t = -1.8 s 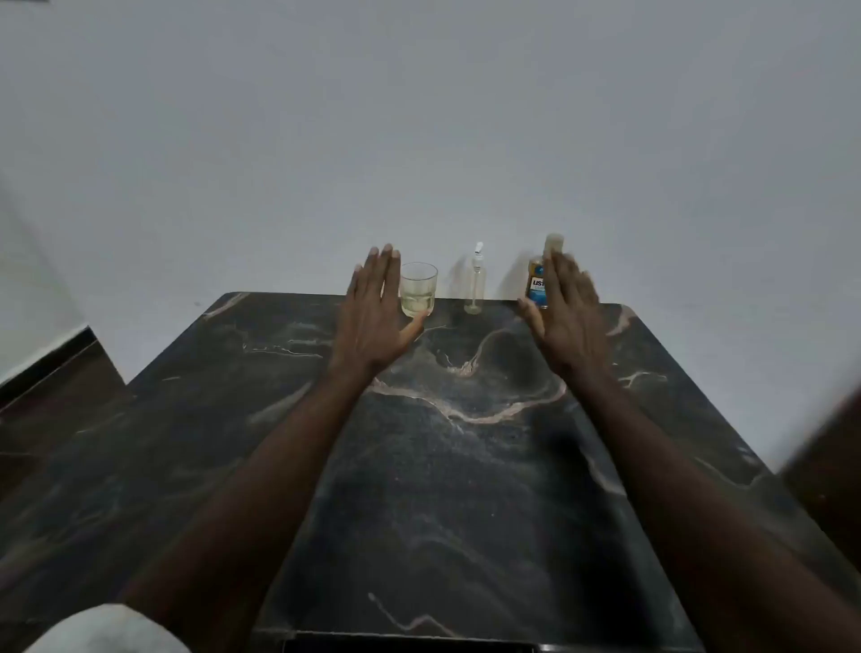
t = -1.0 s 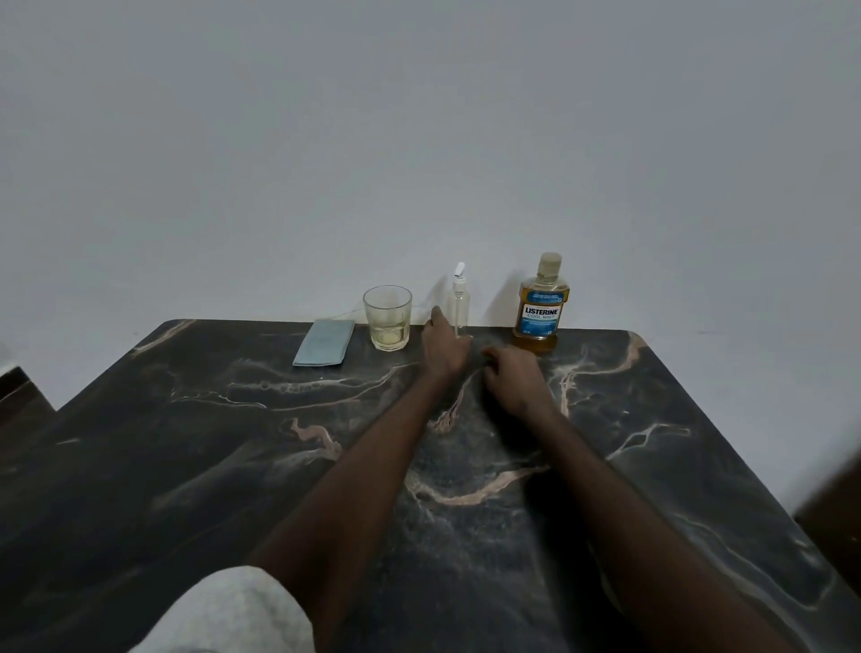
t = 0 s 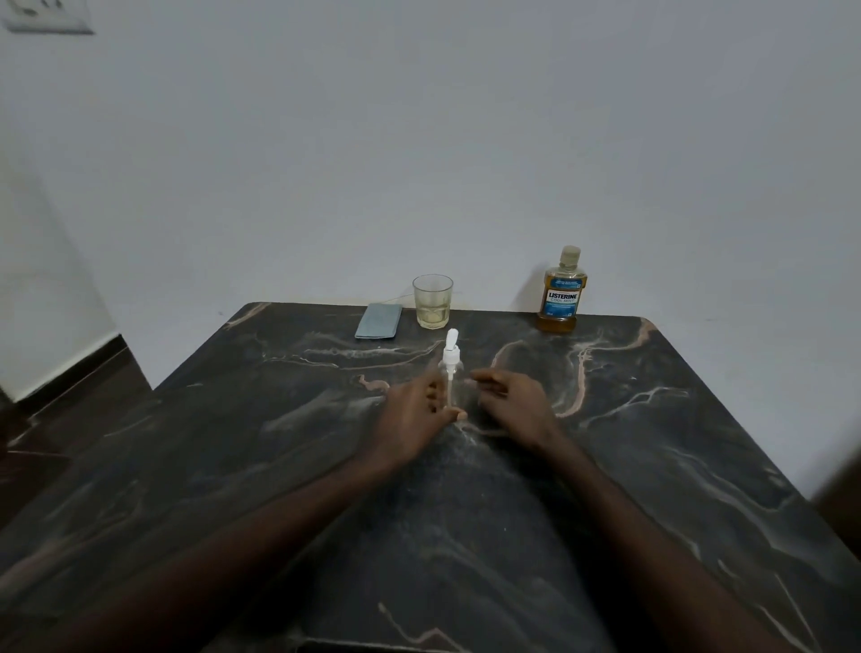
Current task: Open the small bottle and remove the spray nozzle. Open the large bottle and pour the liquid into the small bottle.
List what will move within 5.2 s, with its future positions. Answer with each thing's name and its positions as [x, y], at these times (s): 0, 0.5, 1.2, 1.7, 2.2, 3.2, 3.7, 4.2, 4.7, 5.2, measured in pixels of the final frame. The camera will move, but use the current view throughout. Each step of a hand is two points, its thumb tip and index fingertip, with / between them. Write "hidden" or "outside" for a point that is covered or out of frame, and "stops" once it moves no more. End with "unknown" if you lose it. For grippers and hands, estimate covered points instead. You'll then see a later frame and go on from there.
small clear bottle: [452, 390] [439, 413] stops
white pump nozzle with tube: [451, 351] [441, 370] [441, 367] [443, 364] [426, 324] [406, 404] stops
left hand: [465, 414]/[453, 386] [434, 417]/[426, 370] [457, 375]/[436, 365] [451, 372]/[444, 367] [442, 329]/[422, 329] [418, 394]/[382, 414] [421, 386]/[380, 415] [395, 323]/[396, 305] [581, 376]/[553, 329] [568, 332]/[540, 306]
right hand: [484, 397]/[474, 372] [431, 416]/[439, 390] [434, 421]/[440, 396] [435, 420]/[441, 392] [433, 420]/[442, 391] [434, 423]/[445, 391] [431, 424]/[442, 398] [483, 399]/[487, 351] [623, 396]/[632, 377] [593, 341]/[603, 324]

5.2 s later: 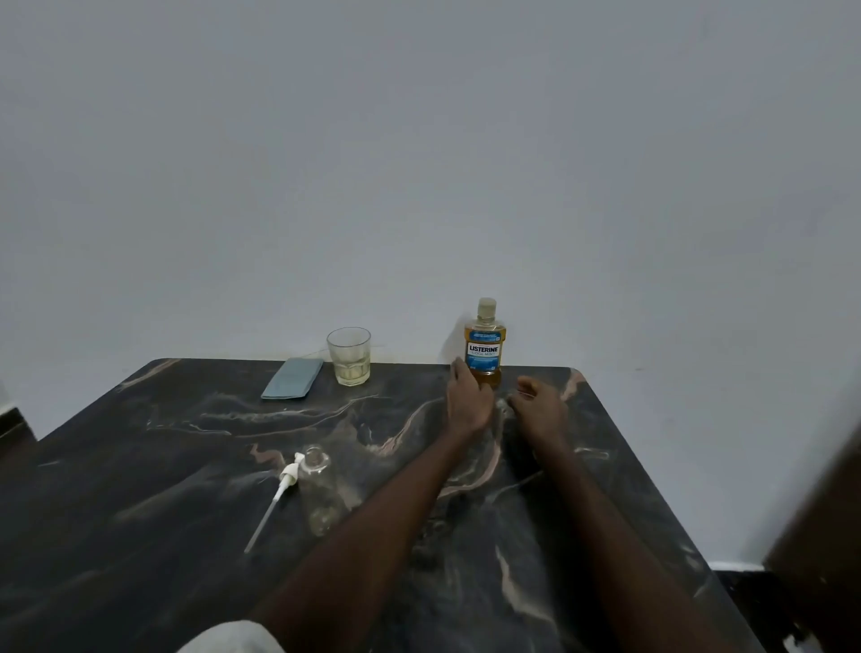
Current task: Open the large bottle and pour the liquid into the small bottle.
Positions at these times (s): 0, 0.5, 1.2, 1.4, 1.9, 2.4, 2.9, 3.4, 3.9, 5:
Listerine mouthwash bottle: [483, 351] [484, 351] [480, 431] [471, 464] [473, 481] [469, 480] stops
translucent whitish bottle cap: [487, 310] [487, 308] [485, 374] [476, 402] [468, 414] [466, 421] [468, 419] [470, 413] [464, 423] [546, 513]
left hand: [484, 389]/[458, 361] [469, 373]/[469, 357] [469, 467]/[469, 429] [446, 502]/[455, 458] [474, 418]/[436, 367] [480, 420]/[470, 397] [494, 422]/[461, 398] [469, 483]/[441, 417] [494, 473]/[456, 424] [490, 490]/[435, 402]
right hand: [512, 397]/[523, 378] [494, 375]/[503, 353] [504, 470]/[505, 429] [500, 508]/[496, 461] [452, 506]/[470, 453] [459, 503]/[468, 459] [459, 505]/[469, 462] [524, 448]/[525, 408] [471, 422]/[464, 401] [545, 517]/[557, 466]

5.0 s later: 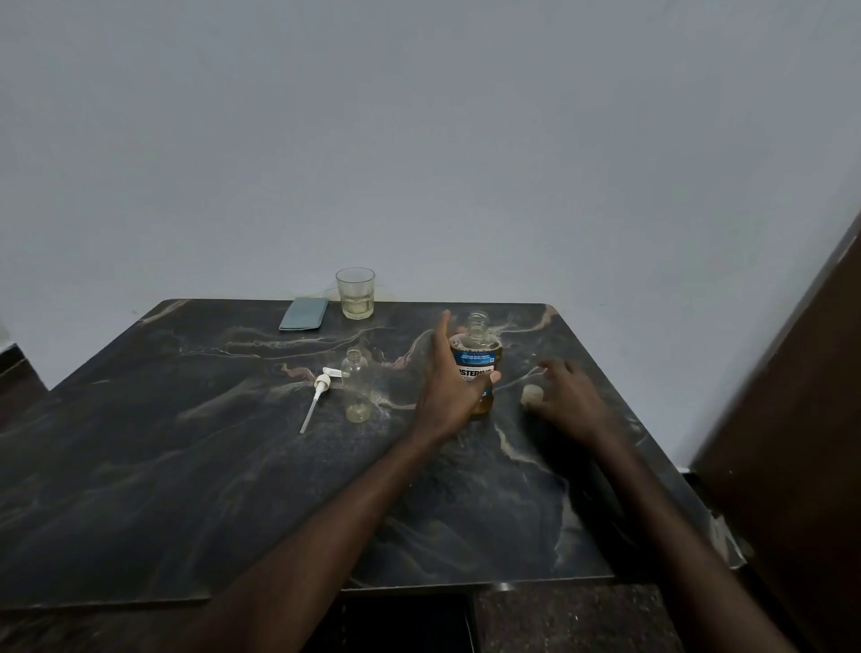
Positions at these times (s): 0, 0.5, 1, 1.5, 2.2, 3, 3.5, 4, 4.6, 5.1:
small clear bottle: [357, 386] [357, 386] [373, 377] [389, 375] [398, 374] stops
Listerine mouthwash bottle: [475, 372] [471, 371] [462, 367] [452, 345] [453, 348] [454, 346] stops
left hand: [492, 377]/[447, 314] [346, 402]/[314, 344] [389, 385]/[375, 352] [403, 386]/[381, 354] [405, 387]/[390, 349] stops
right hand: [530, 402]/[538, 367] [471, 373]/[496, 304] [462, 363]/[476, 303] [449, 354]/[443, 302] [450, 364]/[428, 324] [451, 356]/[421, 325] stops

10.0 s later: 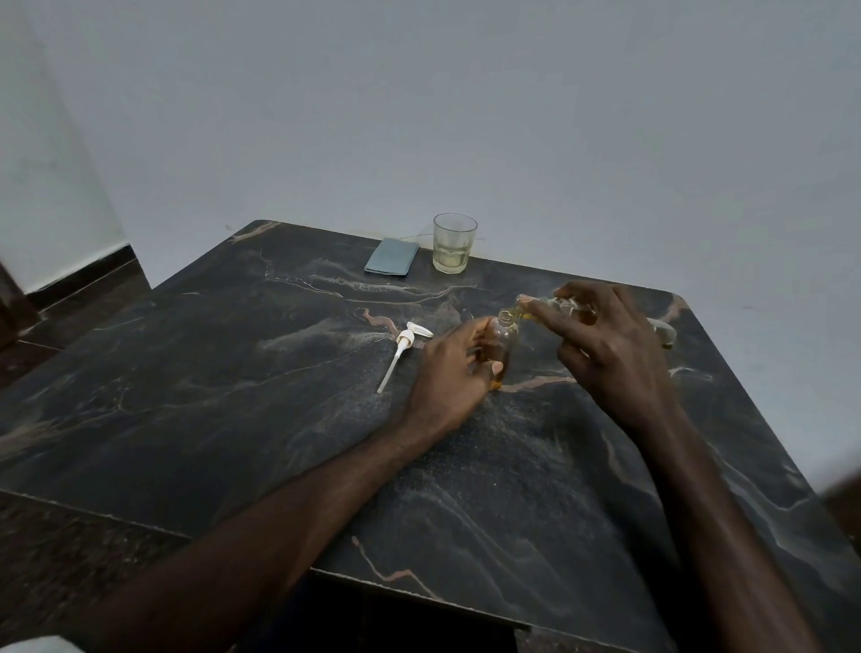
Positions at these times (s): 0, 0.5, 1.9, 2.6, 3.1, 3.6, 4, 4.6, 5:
Listerine mouthwash bottle: [585, 320] [586, 319] [590, 317] [589, 317] [586, 319] [577, 331] [591, 345] [591, 355] [596, 356]
left hand: [491, 363]/[488, 319] [493, 362]/[490, 320] [492, 364]/[490, 317] [492, 366]/[488, 318] [494, 366]/[489, 316] [495, 366]/[489, 315] [495, 366]/[487, 314] [491, 366]/[483, 307] [442, 323]/[437, 276]
right hand: [573, 334]/[537, 295] [571, 336]/[538, 296] [569, 337]/[536, 294] [572, 335]/[536, 295] [568, 338]/[539, 294] [569, 340]/[578, 272] [598, 345]/[627, 285] [598, 356]/[616, 288] [633, 317]/[717, 236]

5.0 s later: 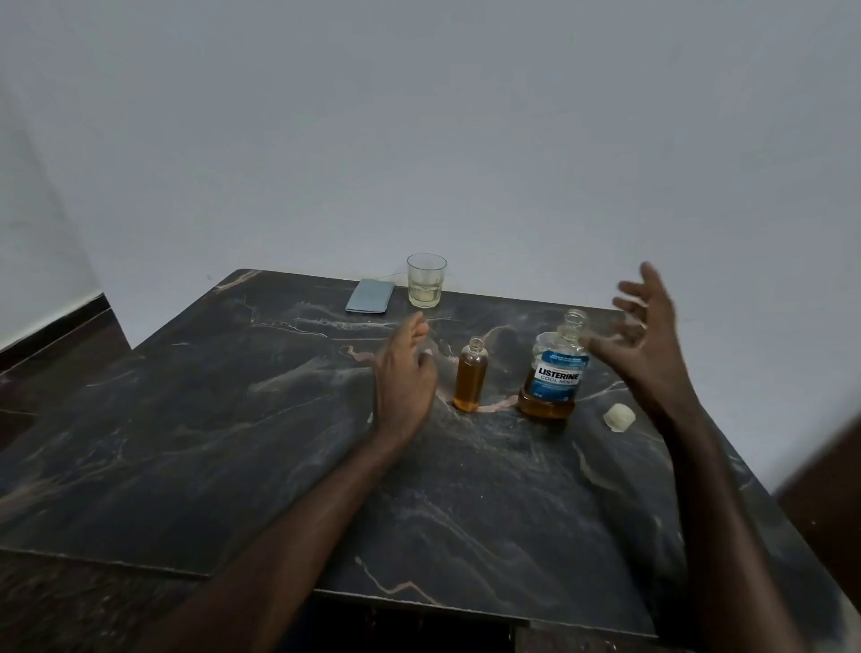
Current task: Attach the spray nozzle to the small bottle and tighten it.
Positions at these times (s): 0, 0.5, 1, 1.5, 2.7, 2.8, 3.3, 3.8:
white pump nozzle with tube: [396, 370] [404, 367] [431, 365] [433, 293] [478, 330] [478, 339] stops
left hand: [422, 354]/[414, 312] [405, 366]/[389, 358] [438, 369]/[427, 369] [435, 293]/[435, 296] [482, 340]/[477, 318] [480, 347]/[475, 327] [474, 348]/[462, 318] [484, 350]/[438, 307]
right hand: [583, 336]/[642, 265] [460, 387]/[502, 340] [457, 381]/[483, 350] [455, 387]/[479, 356] stops

